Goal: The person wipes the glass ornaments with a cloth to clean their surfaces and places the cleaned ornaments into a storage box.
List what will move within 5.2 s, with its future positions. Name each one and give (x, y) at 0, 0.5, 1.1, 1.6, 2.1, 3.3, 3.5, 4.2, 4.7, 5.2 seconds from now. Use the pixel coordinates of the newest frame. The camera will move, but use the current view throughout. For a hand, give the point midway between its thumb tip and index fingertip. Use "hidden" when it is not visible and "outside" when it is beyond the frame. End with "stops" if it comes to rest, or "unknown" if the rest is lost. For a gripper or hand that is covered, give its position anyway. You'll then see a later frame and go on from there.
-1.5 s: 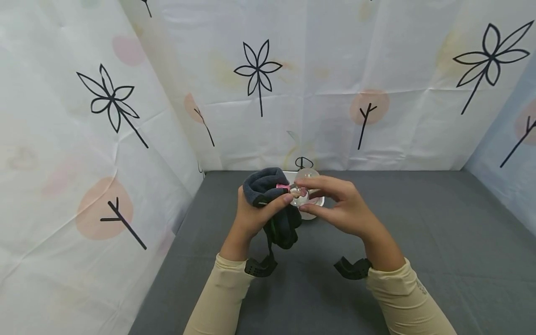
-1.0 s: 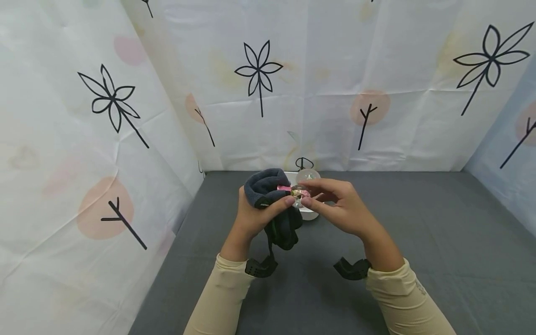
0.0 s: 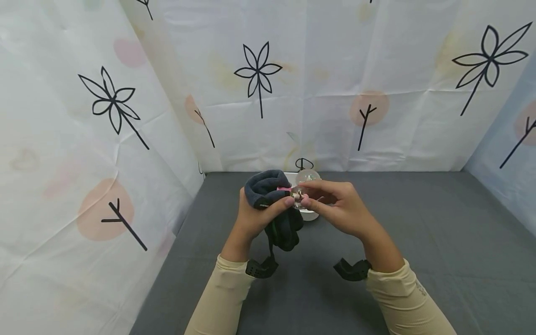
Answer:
dark blue-gray cloth: (274, 203) (273, 203) (274, 203) (272, 202) (273, 202) (264, 196) (256, 193) (250, 189) stops
small snow globe with pink base: (296, 195) (296, 196) (297, 197) (295, 197) (297, 197) (306, 185) (306, 183) (289, 188) (284, 192) hidden
left hand: (291, 195) (290, 195) (291, 196) (289, 196) (290, 196) (277, 190) (269, 186) (261, 180) stops
right hand: (301, 197) (302, 199) (301, 200) (302, 199) (301, 205) (311, 186) (311, 185) (282, 189) (273, 195) (268, 200)

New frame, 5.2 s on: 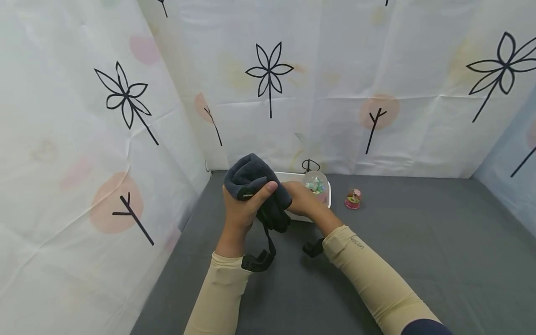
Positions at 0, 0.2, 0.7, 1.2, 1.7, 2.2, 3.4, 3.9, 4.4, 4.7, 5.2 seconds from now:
dark blue-gray cloth: (259, 188) (260, 188) (262, 189) (263, 189) (259, 188) (259, 189) (266, 191) (266, 192) (267, 192) stops
small snow globe with pink base: (353, 198) (353, 198) (353, 198) (353, 198) (353, 198) (353, 198) (356, 198) (356, 202) (358, 192) (351, 184) (328, 188)
left hand: (271, 182) (273, 183) (274, 184) (274, 183) (271, 180) (271, 182) (277, 184) (277, 184) (279, 185) stops
right hand: (275, 200) (276, 200) (278, 201) (280, 202) (296, 193) (343, 181) (353, 198) (352, 201) (352, 189) (347, 184) (329, 194)

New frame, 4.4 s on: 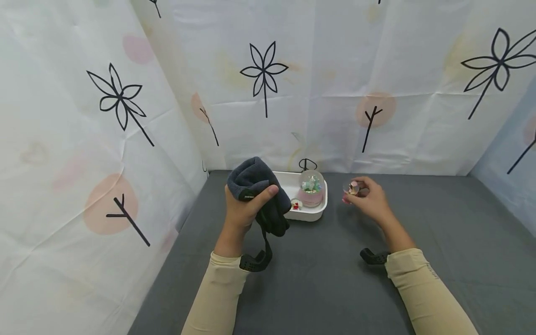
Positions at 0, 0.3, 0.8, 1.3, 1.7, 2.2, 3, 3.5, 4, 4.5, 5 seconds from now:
dark blue-gray cloth: (260, 192) (262, 192) (263, 194) (264, 194) (273, 200) (269, 200) stops
small snow globe with pink base: (352, 191) (344, 184) (318, 188) (293, 190) (291, 192) stops
left hand: (272, 185) (273, 186) (275, 186) (278, 187) (287, 191) stops
right hand: (347, 188) (343, 183) (323, 193) (296, 196) (292, 198) (293, 195) (293, 190) (295, 196) stops

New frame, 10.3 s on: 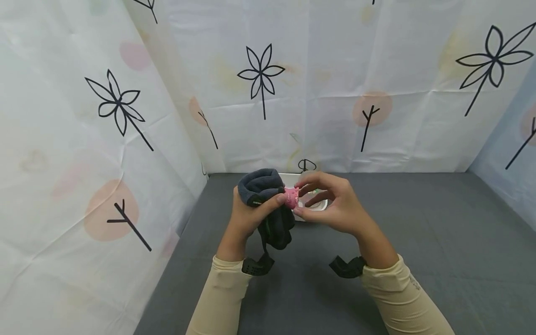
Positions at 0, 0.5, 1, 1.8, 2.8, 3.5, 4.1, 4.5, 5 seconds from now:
small snow globe with pink base: (288, 197) (290, 196) (290, 197) (307, 192) (309, 194) (300, 197) (296, 197) stops
right hand: (296, 202) (297, 199) (296, 202) (306, 189) (305, 199) (300, 200) (296, 201) stops

